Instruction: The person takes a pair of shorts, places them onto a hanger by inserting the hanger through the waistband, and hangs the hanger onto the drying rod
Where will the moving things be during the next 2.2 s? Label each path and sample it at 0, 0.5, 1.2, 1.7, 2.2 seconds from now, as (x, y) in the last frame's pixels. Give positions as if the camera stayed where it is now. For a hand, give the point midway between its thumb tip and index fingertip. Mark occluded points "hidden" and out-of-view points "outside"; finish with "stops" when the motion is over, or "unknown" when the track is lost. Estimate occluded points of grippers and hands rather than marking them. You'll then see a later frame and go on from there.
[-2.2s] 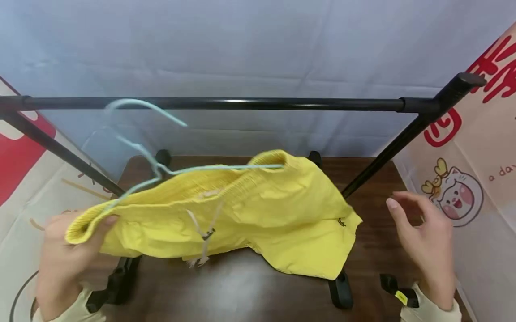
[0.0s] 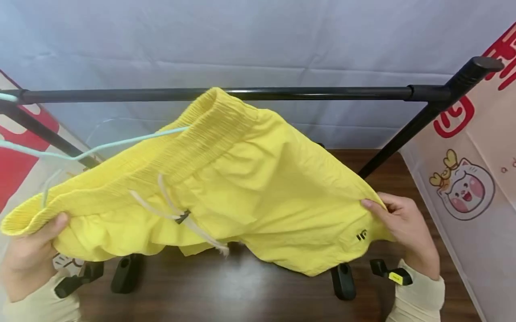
yellow shorts: (226, 192) (200, 172) (215, 215) (226, 220) (211, 224)
light blue hanger: hidden hidden (169, 165) (176, 182) (143, 191)
right hand: (364, 207) (317, 214) (332, 160) (324, 171) (403, 146)

